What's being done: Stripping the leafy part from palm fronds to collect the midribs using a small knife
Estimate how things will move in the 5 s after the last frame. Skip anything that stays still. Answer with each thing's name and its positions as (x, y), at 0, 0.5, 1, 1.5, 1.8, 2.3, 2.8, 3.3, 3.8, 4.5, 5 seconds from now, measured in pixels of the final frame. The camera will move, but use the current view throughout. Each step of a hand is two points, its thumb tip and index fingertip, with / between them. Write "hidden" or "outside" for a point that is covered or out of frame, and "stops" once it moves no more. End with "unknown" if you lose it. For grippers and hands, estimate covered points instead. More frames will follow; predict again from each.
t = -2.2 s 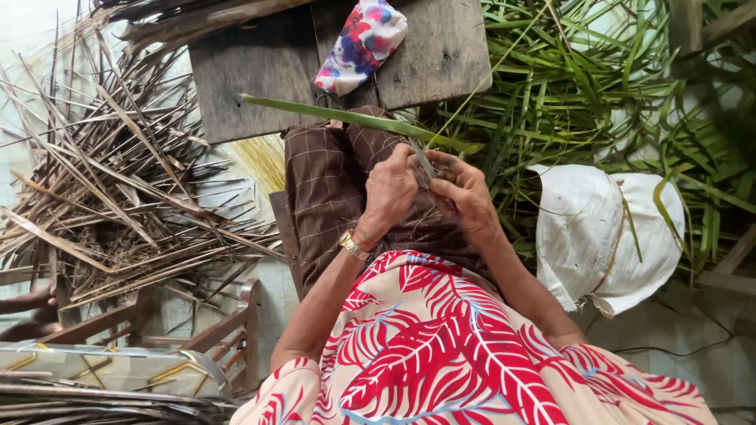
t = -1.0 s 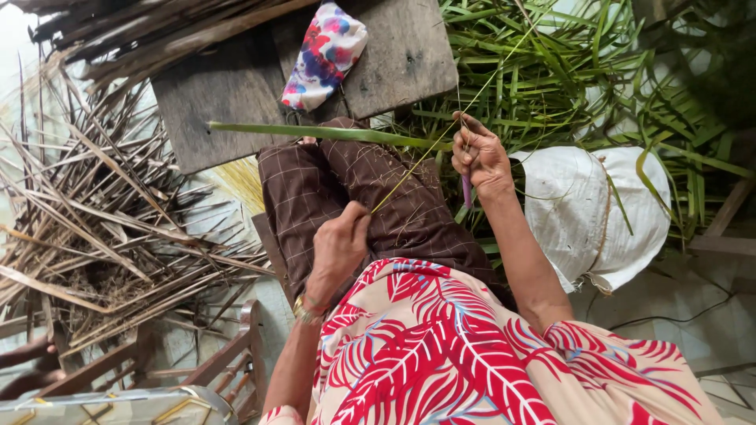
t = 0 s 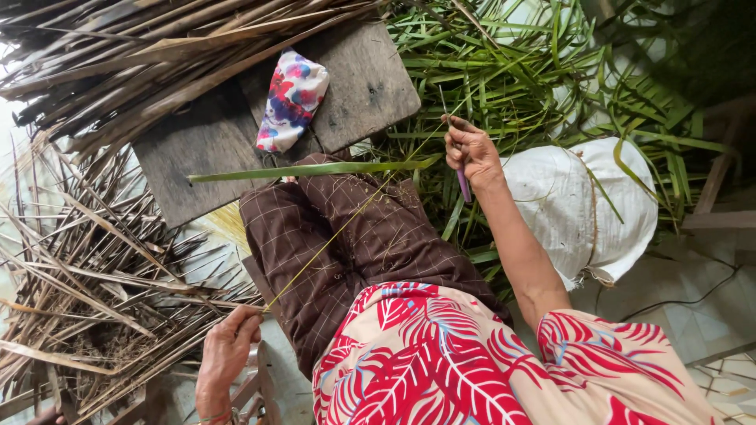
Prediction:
small knife with purple handle: (455, 148) (453, 143) (485, 133) (459, 152) (397, 199) (438, 173) (459, 157) (482, 139) (422, 173) (428, 177) (421, 185)
thin yellow-green palm midrib: (378, 191) (356, 210) (318, 235) (370, 179) (417, 129) (423, 143) (407, 167) (349, 194) (247, 224) (336, 259) (392, 207)
left hand: (256, 321)/(264, 315) (245, 329)/(250, 324) (178, 366)/(184, 358) (257, 264)/(258, 247) (364, 214)/(370, 210) (333, 241)/(345, 238) (304, 262)/(310, 264) (230, 289)/(230, 289) (280, 209)/(271, 211) (390, 210)/(376, 194) (390, 212)/(398, 220)
right hand: (451, 127)/(446, 116) (451, 122)/(446, 112) (488, 103)/(483, 96) (448, 147)/(448, 131) (393, 199)/(389, 178) (434, 151)/(431, 136) (458, 131)/(455, 115) (484, 113)/(483, 101) (420, 175)/(418, 158) (424, 169)/(420, 155) (418, 188)/(415, 172)

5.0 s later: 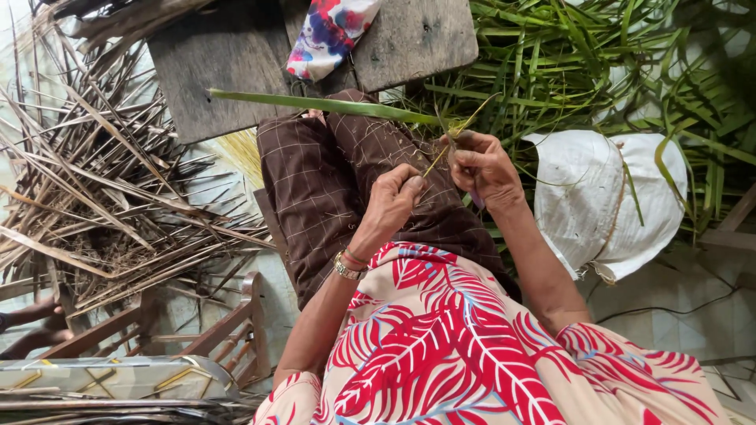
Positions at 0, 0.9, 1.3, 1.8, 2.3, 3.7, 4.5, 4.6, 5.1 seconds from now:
small knife with purple handle: (458, 157) (451, 167) (503, 130) (465, 166) (438, 177) (545, 198) (513, 188) (504, 193) (496, 186)
thin yellow-green palm midrib: (423, 175) (429, 157) (419, 183) (428, 175) (367, 223) hidden hidden hidden hidden
long green palm leaflet: (331, 105) (331, 105) (331, 105) (331, 105) (331, 105) (331, 105) (331, 105) (331, 105) (435, 32)
left hand: (420, 179)/(427, 189) (428, 161)/(432, 161) (417, 184)/(421, 186) (427, 174)/(437, 178) (420, 172)/(422, 168) (97, 284)/(89, 285) (265, 151)/(249, 132) (282, 136)/(277, 105) (435, 31)/(432, 32)
right hand: (455, 159)/(456, 141) (443, 161)/(440, 142) (504, 101)/(500, 86) (458, 159)/(457, 145) (437, 174)/(432, 157) (542, 162)/(538, 166) (509, 173)/(505, 169) (498, 178)/(495, 173) (492, 176)/(491, 167)

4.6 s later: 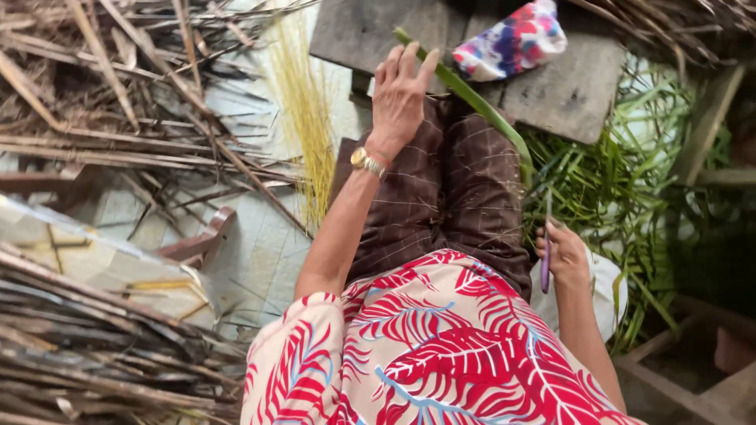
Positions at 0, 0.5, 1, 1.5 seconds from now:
small knife with purple handle: (547, 240) (568, 230) (571, 238) (565, 225)
long green palm leaflet: (475, 100) (622, 72) (647, 128) hidden
left hand: (411, 80)/(436, 47) (631, 72)/(627, 72) (623, 107)/(620, 83) (577, 179)/(596, 147)
right hand: (550, 224)/(547, 218) (570, 220)/(569, 212) (577, 228)/(580, 225) (572, 216)/(573, 212)

